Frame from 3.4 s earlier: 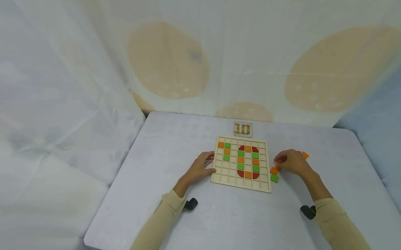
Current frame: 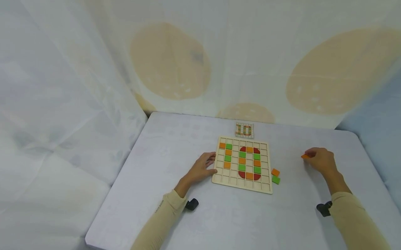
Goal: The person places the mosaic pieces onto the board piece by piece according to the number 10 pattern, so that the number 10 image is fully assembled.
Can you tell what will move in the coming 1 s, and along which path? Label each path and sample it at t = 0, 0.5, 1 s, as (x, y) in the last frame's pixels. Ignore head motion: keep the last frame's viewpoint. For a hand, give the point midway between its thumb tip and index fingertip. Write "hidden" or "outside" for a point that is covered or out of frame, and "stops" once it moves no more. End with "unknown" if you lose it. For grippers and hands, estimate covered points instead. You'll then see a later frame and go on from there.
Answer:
orange square tile: (305, 157) (300, 157) (257, 160)
right hand: (306, 157) (301, 156) (258, 157)

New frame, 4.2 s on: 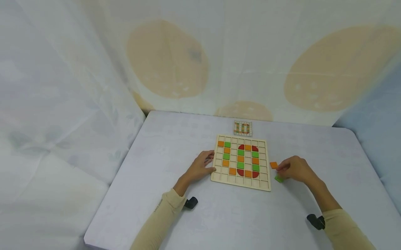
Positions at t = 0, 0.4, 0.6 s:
green square tile: (279, 178) (259, 167) (245, 163)
right hand: (278, 174) (257, 162) (244, 159)

